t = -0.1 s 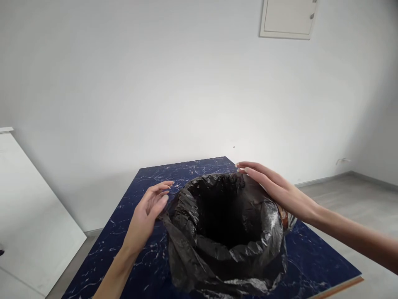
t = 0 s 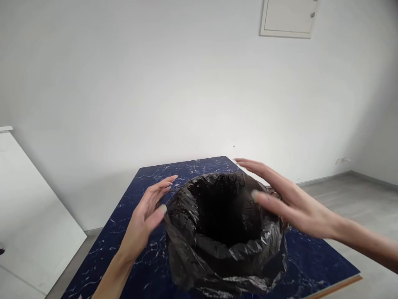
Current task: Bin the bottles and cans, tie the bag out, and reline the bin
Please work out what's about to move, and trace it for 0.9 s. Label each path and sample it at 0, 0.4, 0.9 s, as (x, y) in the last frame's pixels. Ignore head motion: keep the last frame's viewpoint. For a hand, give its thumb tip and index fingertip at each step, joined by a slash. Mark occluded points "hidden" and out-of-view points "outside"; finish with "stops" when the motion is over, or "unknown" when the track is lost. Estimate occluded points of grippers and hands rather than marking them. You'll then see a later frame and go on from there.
empty black bin liner: (225, 233) (223, 224) (216, 171)
small round waste bin: (225, 243) (223, 242) (216, 191)
left hand: (168, 202)/(172, 185) (190, 250)/(174, 189) (174, 220)/(170, 208)
right hand: (252, 198)/(238, 164) (243, 264)/(227, 226) (218, 184)/(221, 176)

